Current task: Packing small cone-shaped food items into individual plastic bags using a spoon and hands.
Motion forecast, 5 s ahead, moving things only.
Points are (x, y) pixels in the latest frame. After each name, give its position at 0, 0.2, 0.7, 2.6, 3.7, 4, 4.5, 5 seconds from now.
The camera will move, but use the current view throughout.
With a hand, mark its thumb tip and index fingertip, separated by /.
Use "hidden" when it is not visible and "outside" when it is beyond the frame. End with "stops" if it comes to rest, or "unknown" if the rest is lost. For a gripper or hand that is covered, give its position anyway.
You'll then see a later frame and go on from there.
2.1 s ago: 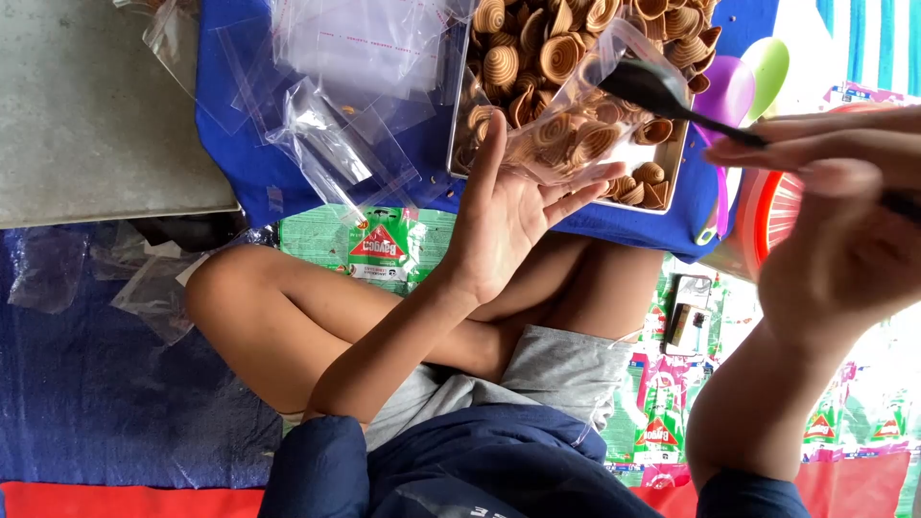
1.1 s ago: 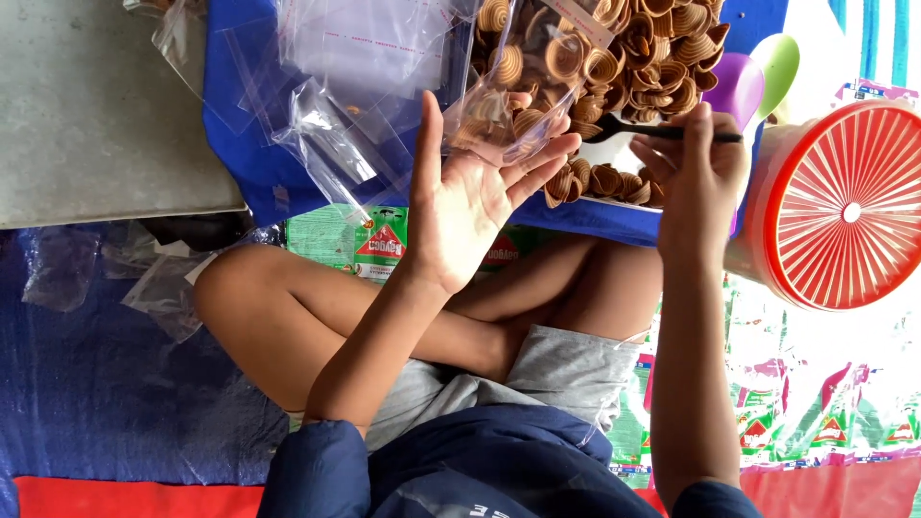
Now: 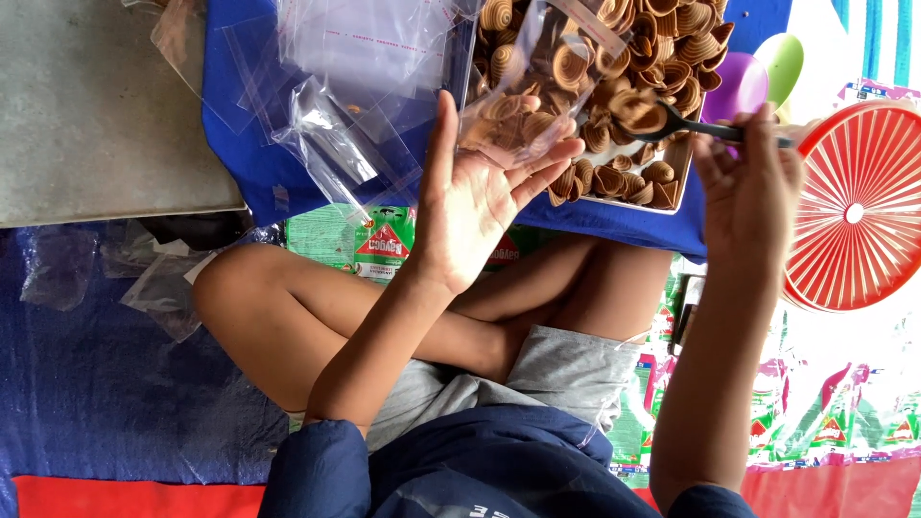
black plastic spoon: (705, 129) (755, 118) (853, 96) (837, 168) (798, 164) (801, 169) (798, 167) (766, 185)
clear plastic snack bag: (538, 83) (559, 86) (594, 96) hidden hidden hidden hidden hidden
clear plastic snack bag: hidden hidden hidden hidden hidden hidden (209, 44) (214, 86)
left hand: (439, 105)/(542, 118) (459, 104)/(560, 110) (507, 108)/(597, 103) (73, 6)/outside outside/(132, 9) (96, 13)/(113, 40) (208, 26)/(201, 26) (266, 103)/(210, 74)
right hand: (776, 111)/(743, 130) (837, 98)/(807, 115) outside (911, 209)/(890, 177) (890, 180)/(853, 174) (893, 183)/(858, 176) (888, 181)/(856, 177) (865, 198)/(836, 191)

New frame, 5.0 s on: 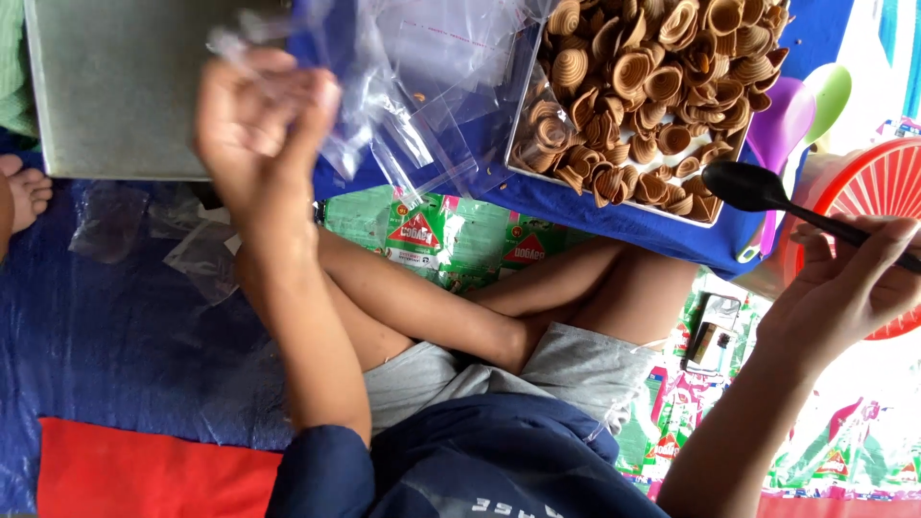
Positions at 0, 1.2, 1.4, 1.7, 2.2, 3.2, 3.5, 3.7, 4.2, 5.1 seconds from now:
black plastic spoon: (806, 214) (640, 279) (639, 271) (645, 262) (652, 275) (729, 262) (723, 245) (654, 254) (683, 219) (646, 226)
clear plastic snack bag: (281, 72) (589, 248) (590, 239) (604, 219) (598, 225) (554, 206) (536, 197) (529, 198) (528, 199) (524, 208)
left hand: (327, 92)/(279, 59) (563, 261)/(551, 217) (581, 263)/(559, 224) (532, 235)/(535, 175) (522, 233)/(535, 223) (476, 191)/(516, 177) (458, 190)/(498, 184) (455, 190)/(496, 190) (451, 190)/(492, 189) (449, 197)/(486, 193)
right hand: (909, 238)/(878, 227) (670, 315)/(673, 298) (689, 300)/(682, 292) (706, 287)/(687, 277) (708, 305)/(679, 289) (843, 292)/(793, 284) (786, 255)/(762, 255) (694, 260)/(678, 261) (704, 236)/(687, 231) (678, 250)/(655, 238)

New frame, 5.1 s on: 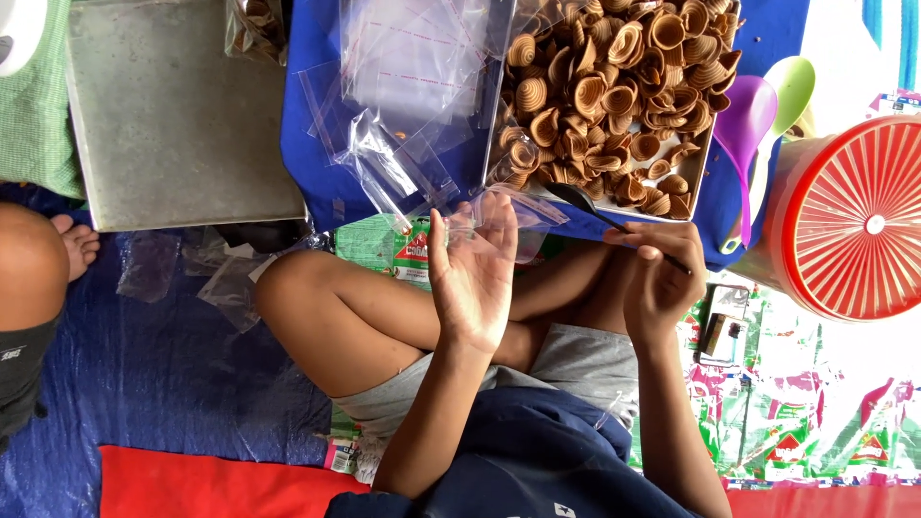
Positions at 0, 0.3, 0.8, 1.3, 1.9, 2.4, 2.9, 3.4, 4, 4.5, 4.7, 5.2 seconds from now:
black plastic spoon: (616, 226) (704, 229) (734, 215) (702, 201) (692, 186) (682, 176) (656, 162) (670, 162) (729, 162) (819, 173) (792, 170) (784, 178)
clear plastic snack bag: (501, 219) (498, 220) (500, 216) (505, 217) (505, 217) (508, 218) (510, 219) (534, 189) (571, 163) (597, 139) (607, 138) (593, 128)
left hand: (430, 215)/(464, 208) (431, 217)/(465, 210) (433, 214)/(463, 213) (435, 217)/(465, 214) (438, 214)/(470, 209) (442, 216)/(471, 210) (438, 209)/(476, 207) (459, 177)/(498, 180) (494, 158)/(533, 162) (517, 139)/(551, 150) (531, 141)/(566, 152) (523, 137)/(566, 124)
right hand: (644, 246)/(629, 237) (762, 240)/(752, 229) (811, 199)/(786, 204) (752, 188)/(741, 189) (743, 181)/(731, 182) (732, 166)/(718, 170) (712, 151)/(687, 159) (728, 153)/(704, 159) (787, 150)/(766, 164) outside/(898, 173) (896, 161)/(867, 170) (887, 205)/(851, 196)

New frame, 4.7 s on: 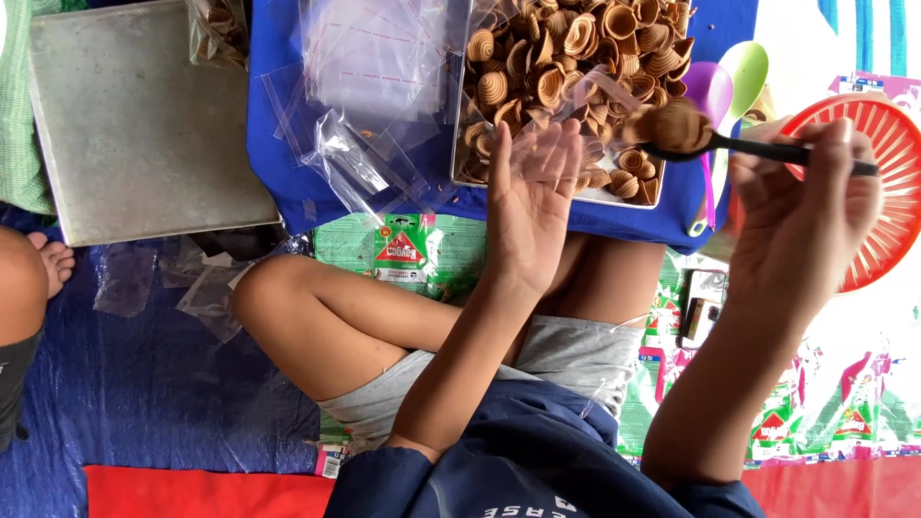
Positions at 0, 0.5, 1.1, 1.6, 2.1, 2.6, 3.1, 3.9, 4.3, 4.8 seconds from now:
black plastic spoon: (751, 148) (740, 155) (689, 152) (655, 145) (678, 142) (741, 140) (719, 148) (623, 153) (622, 149) (671, 144)
clear plastic snack bag: (573, 127) (559, 118) (535, 117) (534, 122) (542, 121) (555, 123) (544, 116) (531, 112) (528, 112) (543, 115)
left hand: (500, 133)/(534, 143) (491, 130)/(534, 116) (466, 138)/(517, 121) (460, 133)/(504, 136) (478, 140)/(524, 116) (490, 139)/(526, 132) (476, 135)/(528, 116) (453, 129)/(506, 123) (454, 128)/(505, 123) (473, 135)/(528, 119)
right hand: (846, 133)/(821, 143) (834, 173)/(804, 168) (732, 132)/(714, 142) (707, 130)/(681, 139) (738, 128)/(719, 140) (842, 119)/(808, 126) (800, 158)/(774, 152) (665, 137)/(644, 148) (673, 135)/(650, 146) (734, 132)/(714, 144)

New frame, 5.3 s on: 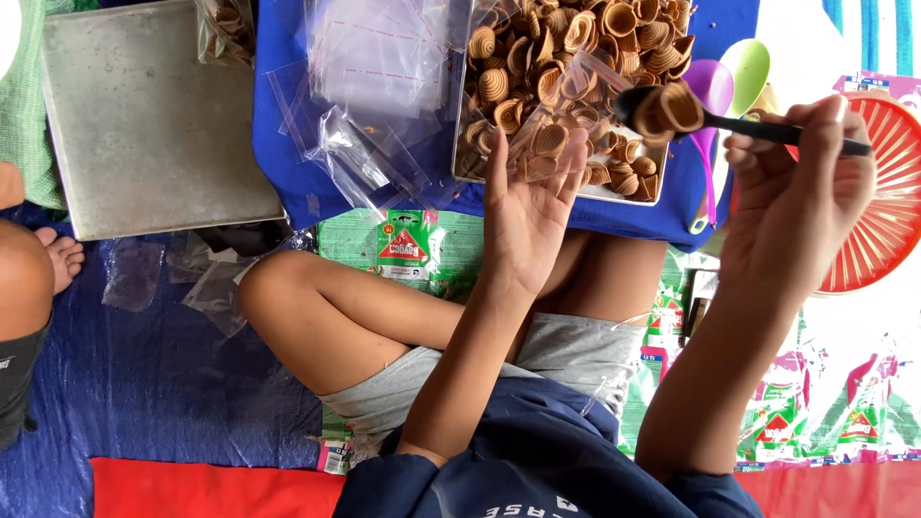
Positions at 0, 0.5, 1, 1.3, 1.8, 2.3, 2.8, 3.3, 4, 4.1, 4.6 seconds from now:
black plastic spoon: (740, 127) (721, 145) (717, 155) (711, 140) (672, 144) (635, 140) (645, 135) (733, 127) (748, 137) (782, 134) (674, 144)
clear plastic snack bag: (564, 118) (560, 118) (539, 112) (542, 114) (546, 117) (548, 117) (546, 118) (553, 120) (559, 128) (553, 125) (544, 103)
left hand: (500, 139)/(545, 121) (492, 138)/(560, 121) (472, 136)/(524, 115) (476, 139)/(533, 117) (482, 139)/(535, 115) (476, 126)/(528, 121) (474, 125)/(526, 121) (491, 139)/(535, 120) (480, 140)/(545, 120) (473, 144)/(533, 117) (485, 138)/(533, 123)
right hand: (840, 114)/(805, 123) (810, 147)/(790, 143) (765, 135)/(751, 142) (760, 117)/(745, 125) (715, 116)/(703, 130) (679, 116)/(657, 130) (703, 115)/(678, 127) (814, 107)/(789, 121) (858, 155)/(813, 147) (883, 144)/(831, 140) (720, 116)/(706, 128)

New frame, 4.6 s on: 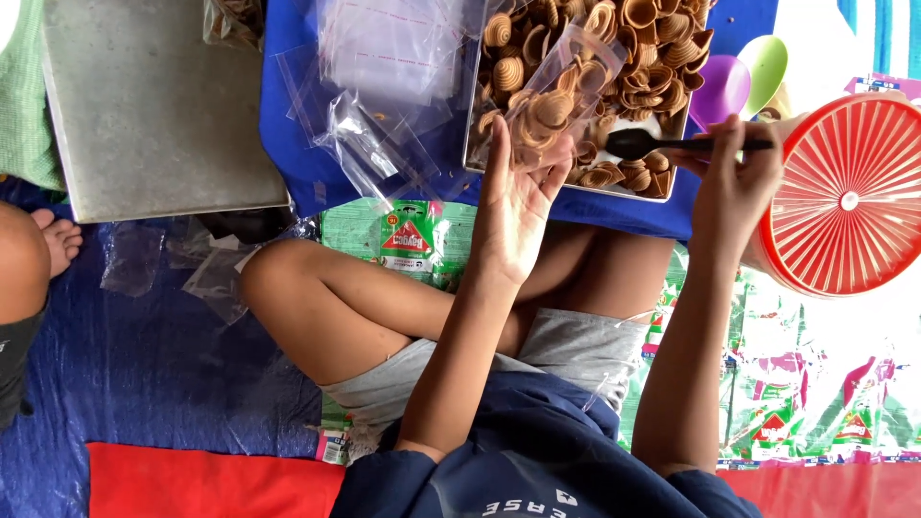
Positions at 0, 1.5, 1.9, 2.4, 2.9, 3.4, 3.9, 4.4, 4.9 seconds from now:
black plastic spoon: (685, 144) (720, 128) (713, 138) (700, 155) (712, 174) (839, 178) (817, 177) (793, 182) (784, 179)
clear plastic snack bag: (558, 98) (560, 122) (565, 134) (586, 138) (535, 158) (273, 104) (230, 37) (255, 29) (243, 32)
left hand: (497, 132)/(545, 118) (504, 134)/(546, 123) (508, 139)/(563, 120) (549, 183)/(547, 134) (497, 199)/(495, 143) (251, 117)/(240, 90) (215, 17)/(213, 11) (243, 12)/(241, 11) (268, 37)/(235, 6)
right hand: (733, 116)/(718, 128) (798, 106)/(769, 120) (814, 103)/(802, 115) (788, 131)/(775, 138) (880, 174)/(820, 177) outside/(918, 183) outside/(905, 181) (903, 183)/(880, 182) (890, 174)/(867, 174)

